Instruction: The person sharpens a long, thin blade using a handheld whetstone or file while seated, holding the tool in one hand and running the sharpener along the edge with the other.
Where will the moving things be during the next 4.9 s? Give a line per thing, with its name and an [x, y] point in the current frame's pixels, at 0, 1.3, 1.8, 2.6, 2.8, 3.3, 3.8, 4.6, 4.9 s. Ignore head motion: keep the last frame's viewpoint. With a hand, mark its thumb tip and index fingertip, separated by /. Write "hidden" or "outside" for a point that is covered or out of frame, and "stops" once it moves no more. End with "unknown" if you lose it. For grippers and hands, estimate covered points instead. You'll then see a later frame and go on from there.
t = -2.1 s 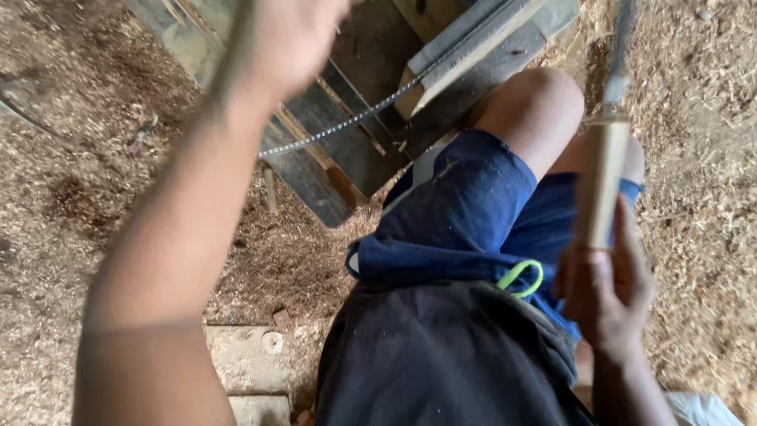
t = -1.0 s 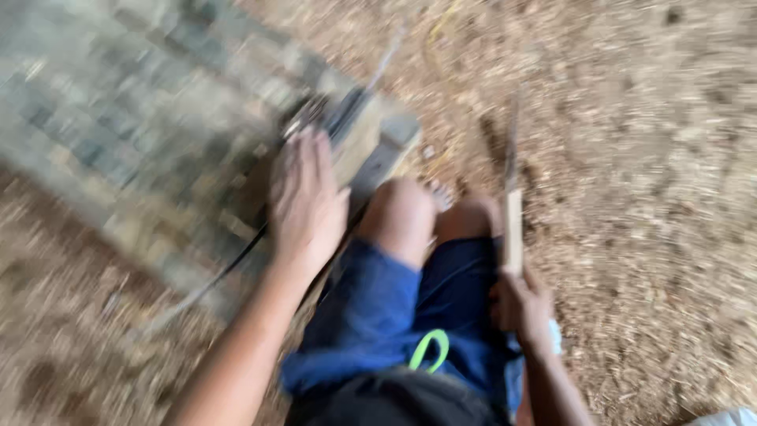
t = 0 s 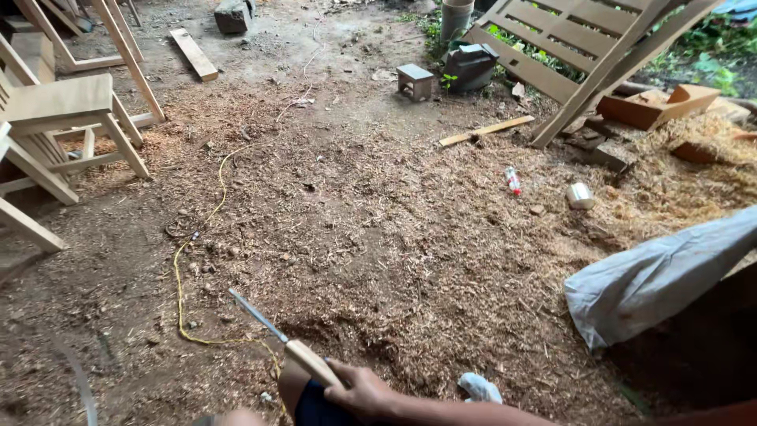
metal file with wooden handle: [291, 347] [298, 348] [302, 347] [299, 350] [297, 350] [295, 350] [297, 351] [235, 403] outside
long thin band saw blade: [85, 393] outside outside outside outside outside outside outside outside
left hand: [181, 365]/[156, 356] outside outside outside outside outside outside outside outside
right hand: [329, 395]/[328, 360] [331, 373]/[324, 366] [336, 368]/[332, 365] [332, 371]/[324, 360] [330, 372]/[323, 360] [330, 372]/[326, 369] [331, 367]/[331, 370] outside/[245, 410] outside

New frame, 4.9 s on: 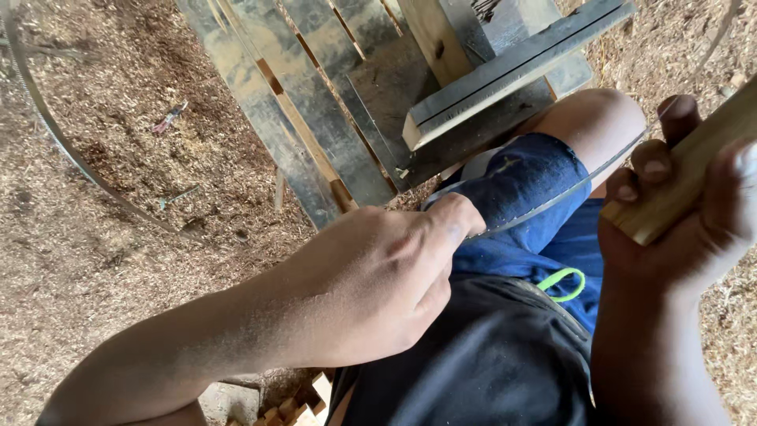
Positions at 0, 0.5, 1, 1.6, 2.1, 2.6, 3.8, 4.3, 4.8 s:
metal file with wooden handle: [721, 142] [755, 114] outside outside outside outside outside outside outside
long thin band saw blade: [538, 209] [568, 237] [574, 244] [605, 247] [584, 230] [586, 223] [595, 200] [532, 138] [551, 47]
left hand: [439, 264]/[459, 232] [469, 314]/[526, 216] [408, 311]/[421, 303] [447, 347]/[438, 316] [423, 305]/[448, 254] [416, 304]/[447, 248] [447, 269]/[506, 215] [424, 199]/[463, 164] [442, 94]/[477, 68]
right hand: [726, 173]/[721, 137] [725, 147]/[718, 138] outside [741, 125]/outside [743, 122]/outside [730, 120]/outside [721, 122]/outside [654, 118]/[690, 85] [682, 96]/outside

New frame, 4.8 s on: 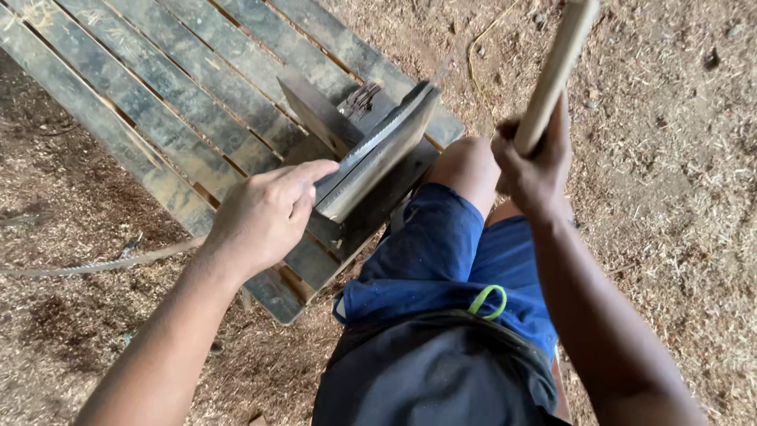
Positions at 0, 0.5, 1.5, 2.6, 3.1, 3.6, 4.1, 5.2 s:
metal file with wooden handle: [577, 18] outside [392, 14] [375, 24] [451, 124] [503, 187] [488, 188] [535, 178]
long thin band saw blade: [378, 137] [349, 146] [340, 152] [341, 152] [341, 166] [349, 168] [362, 159] [248, 263]
left hand: [315, 188]/[334, 164] [295, 202]/[317, 178] [299, 234]/[319, 202] [298, 224]/[290, 196] [308, 223]/[303, 236] [311, 214]/[308, 222] [304, 215]/[301, 223] [446, 109]/[422, 42]
right hand: [500, 137]/[561, 77] [443, 80]/[439, 8] [458, 76]/[456, 19] [447, 80]/[443, 26] [481, 224]/[489, 169] [505, 294]/[518, 246] [499, 290]/[513, 238] [522, 283]/[532, 248]

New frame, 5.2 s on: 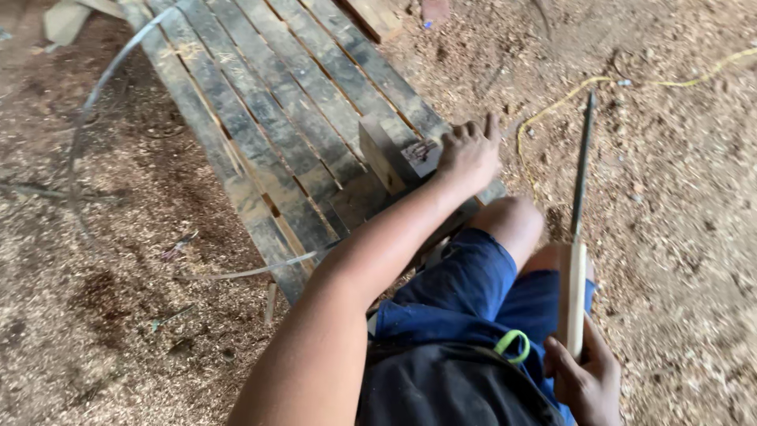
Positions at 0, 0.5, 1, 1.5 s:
metal file with wooden handle: [575, 243] [554, 253] [550, 268] [549, 272]
long thin band saw blade: [313, 254] [455, 159] stops
left hand: [500, 168]/[489, 111] [481, 120]/[463, 103] [492, 116]/[487, 117] [490, 129]/[485, 128]
right hand: [550, 340]/[565, 310] [568, 353]/[588, 306] [608, 361]/[606, 320] [608, 365]/[606, 324]

